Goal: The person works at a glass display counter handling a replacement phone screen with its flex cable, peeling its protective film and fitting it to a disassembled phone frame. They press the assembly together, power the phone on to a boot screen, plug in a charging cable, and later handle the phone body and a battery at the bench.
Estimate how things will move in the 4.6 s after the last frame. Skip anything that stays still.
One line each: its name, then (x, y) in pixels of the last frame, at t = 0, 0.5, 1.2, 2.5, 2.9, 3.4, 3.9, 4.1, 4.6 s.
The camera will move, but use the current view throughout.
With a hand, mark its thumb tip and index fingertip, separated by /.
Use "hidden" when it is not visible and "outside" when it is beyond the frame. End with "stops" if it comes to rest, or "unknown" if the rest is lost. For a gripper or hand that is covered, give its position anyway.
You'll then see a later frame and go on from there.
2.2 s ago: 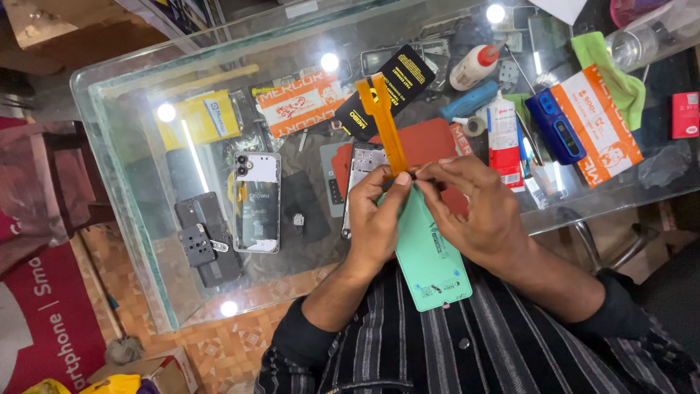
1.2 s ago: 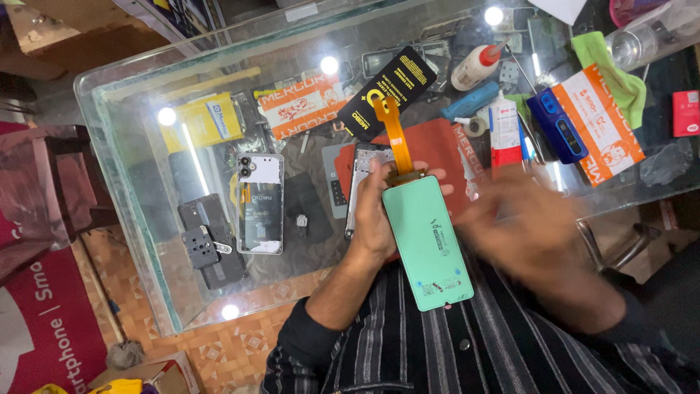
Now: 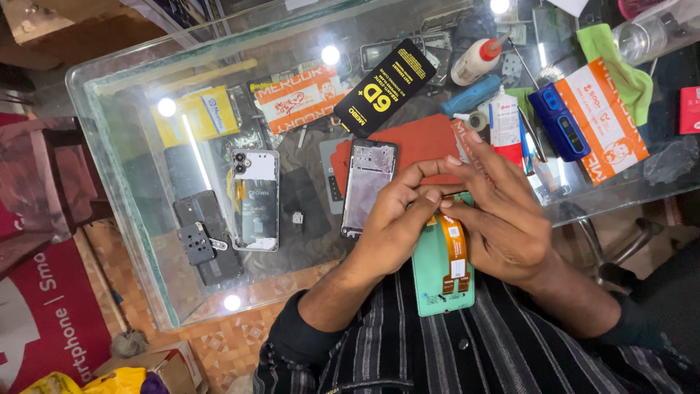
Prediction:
green-backed replacement phone screen with flex cable: (440, 254) (440, 253) (441, 251) (495, 156) (433, 209) (449, 174) (458, 164) (456, 156) (441, 140)
black phone frame with Samsung battery: (367, 186) (367, 186) (367, 186) (347, 183) (334, 184) (367, 197) (368, 199) (361, 193) (357, 196)
left hand: (439, 192)/(455, 167) (437, 196)/(447, 165) (440, 207)/(424, 166) (300, 149)/(331, 134) (277, 162)/(296, 143) (360, 226)/(335, 146) (369, 234)/(324, 149) (361, 214)/(313, 144) (359, 217)/(311, 146)
right hand: (452, 206)/(447, 199) (464, 224)/(443, 207) (465, 209)/(456, 168) (487, 184)/(484, 143) (442, 229)/(421, 199) (456, 214)/(450, 146) (470, 209)/(454, 147) (491, 156)/(448, 123) (459, 185)/(433, 133)

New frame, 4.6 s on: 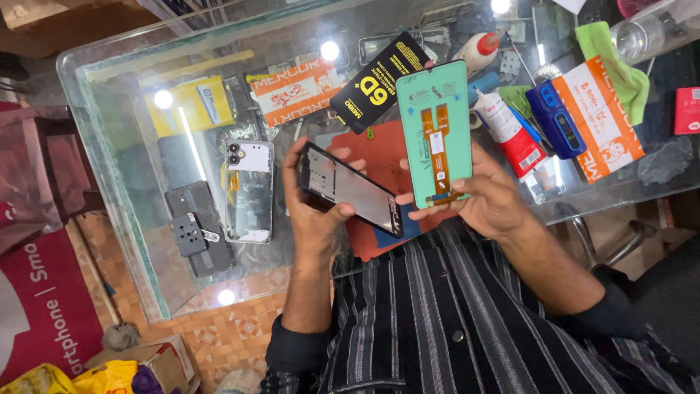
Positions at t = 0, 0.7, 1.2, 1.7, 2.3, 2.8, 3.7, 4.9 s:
green-backed replacement phone screen with flex cable: (436, 135) (457, 119) (471, 109) (463, 120) (497, 80) (509, 71) (400, 131) (416, 132)
black phone frame with Samsung battery: (350, 188) (367, 199) (392, 213) (418, 213) (432, 218) (437, 217) (390, 197) (412, 211)
left hand: (352, 210)/(306, 138) (377, 208)/(373, 138) (404, 250)/(417, 169) (432, 265)/(438, 179) (440, 264)/(450, 185) (448, 262)/(455, 184) (405, 235)/(402, 154) (431, 248)/(418, 160)
right hand: (454, 180)/(430, 128) (497, 163)/(447, 111) (507, 152)/(473, 94) (508, 163)/(479, 113) (501, 140)/(473, 78) (492, 146)/(474, 80) (462, 176)/(464, 156) (472, 180)/(462, 170)

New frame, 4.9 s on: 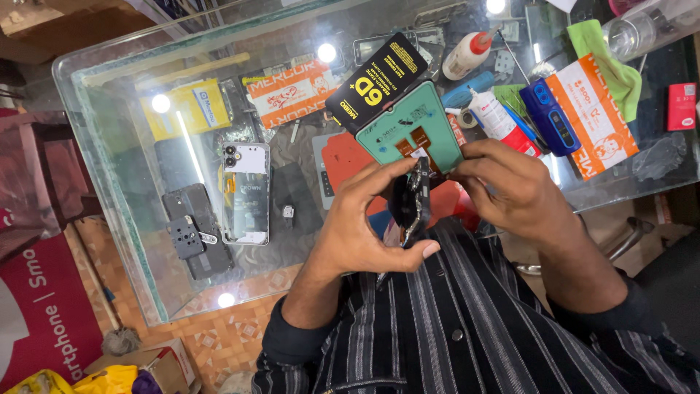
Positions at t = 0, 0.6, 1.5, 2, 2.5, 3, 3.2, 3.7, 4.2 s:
green-backed replacement phone screen with flex cable: (411, 131) (399, 129) (411, 133) (414, 133) (411, 134) (411, 133) (419, 140) (475, 129) (471, 184)
black phone frame with Samsung battery: (408, 210) (383, 201) (404, 204) (401, 200) (392, 204) (393, 204) (393, 204) (371, 195) (368, 188)
left hand: (428, 247)/(414, 159) (398, 212)/(405, 150) (425, 251)/(414, 160) (421, 242)/(414, 160) (407, 235)/(413, 159) (406, 235)/(412, 155) (401, 237)/(419, 161) (376, 241)/(375, 137) (349, 242)/(343, 131)
right hand: (468, 179)/(457, 168) (452, 184)/(443, 165) (463, 172)/(459, 157) (467, 182)/(453, 176) (485, 186)/(454, 169) (467, 186)/(453, 172) (499, 163)/(444, 156) (517, 155)/(464, 121) (481, 235)/(480, 156)

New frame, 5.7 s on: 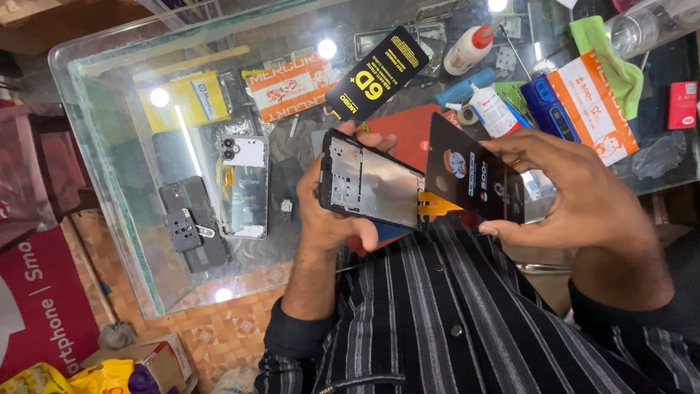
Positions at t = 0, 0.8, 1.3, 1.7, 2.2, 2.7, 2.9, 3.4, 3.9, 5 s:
green-backed replacement phone screen with flex cable: (474, 173) (466, 189) (463, 192) (470, 175) (480, 164) (482, 173) (483, 174) (483, 177) (498, 160) (474, 160)
black phone frame with Samsung battery: (372, 182) (367, 180) (369, 176) (380, 181) (370, 176) (364, 171) (365, 164) (374, 168) (377, 172) (369, 165)
left hand: (368, 239)/(351, 124) (366, 237)/(347, 120) (371, 236)/(351, 116) (373, 229)/(362, 118) (341, 211)/(357, 107) (334, 202)/(350, 103) (338, 202)/(351, 99) (362, 217)/(365, 103) (367, 225)/(370, 108) (341, 202)/(356, 99)
right hand: (488, 229)/(485, 147) (485, 237)/(479, 153) (484, 238)/(476, 155) (480, 234)/(456, 156) (490, 235)/(474, 137) (495, 235)/(481, 137) (505, 242)/(482, 144) (504, 234)/(479, 143) (512, 214)/(491, 125) (496, 214)/(469, 132)

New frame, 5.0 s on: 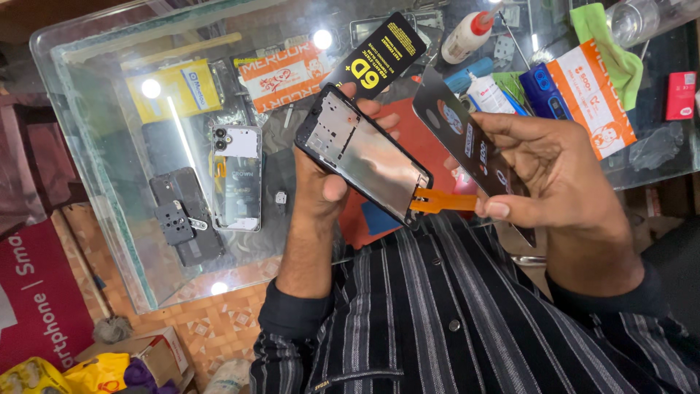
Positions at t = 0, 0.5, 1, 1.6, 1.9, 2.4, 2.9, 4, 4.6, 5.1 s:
green-backed replacement phone screen with flex cable: (471, 150) (521, 110) (428, 133) (420, 116) (420, 116) (420, 116) (420, 116) (420, 116) (420, 116) hidden
black phone frame with Samsung battery: (364, 155) (346, 154) (359, 146) (364, 156) (369, 157) (379, 161) (378, 155) (389, 143) (407, 148) (411, 142)
left hand: (336, 193)/(351, 87) (333, 124)/(317, 112) (343, 131)/(315, 101) (347, 154)/(299, 121) (358, 161)/(304, 129) (381, 174)/(330, 146) (376, 164)/(326, 133) (401, 169)/(392, 138) (421, 213)/(404, 139) (426, 217)/(405, 145)
right hand: (493, 205)/(466, 122) (519, 160)/(511, 87) (450, 129)/(427, 132) (452, 170)/(437, 158) (437, 177)/(430, 163) (436, 171)/(427, 163) (435, 172)/(423, 159) (435, 211)/(444, 195) (470, 177)/(465, 153) (461, 215)/(458, 167)

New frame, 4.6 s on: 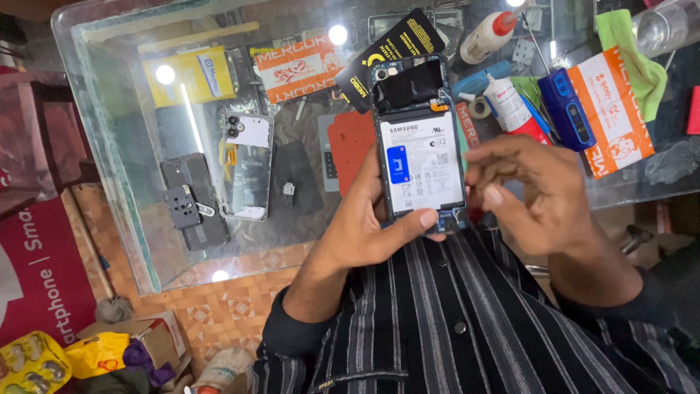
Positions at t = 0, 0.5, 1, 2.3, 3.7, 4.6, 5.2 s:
green-backed replacement phone screen with flex cable: (460, 137) hidden hidden hidden (433, 135) (476, 145) (480, 187)
black phone frame with Samsung battery: (419, 146) (423, 140) (424, 138) (413, 132) (378, 164) (372, 158) (364, 162)
left hand: (429, 212)/(417, 137) (434, 217)/(417, 143) (434, 220)/(412, 144) (417, 202)/(402, 132) (373, 151)/(383, 128) (352, 188)/(373, 100) (350, 206)/(363, 102)
right hand: (481, 180)/(478, 154) (469, 218)/(469, 169) (462, 206)/(461, 172) (467, 192)/(455, 164) (446, 157)/(461, 152) (487, 207)/(488, 126) (491, 245)/(485, 152)

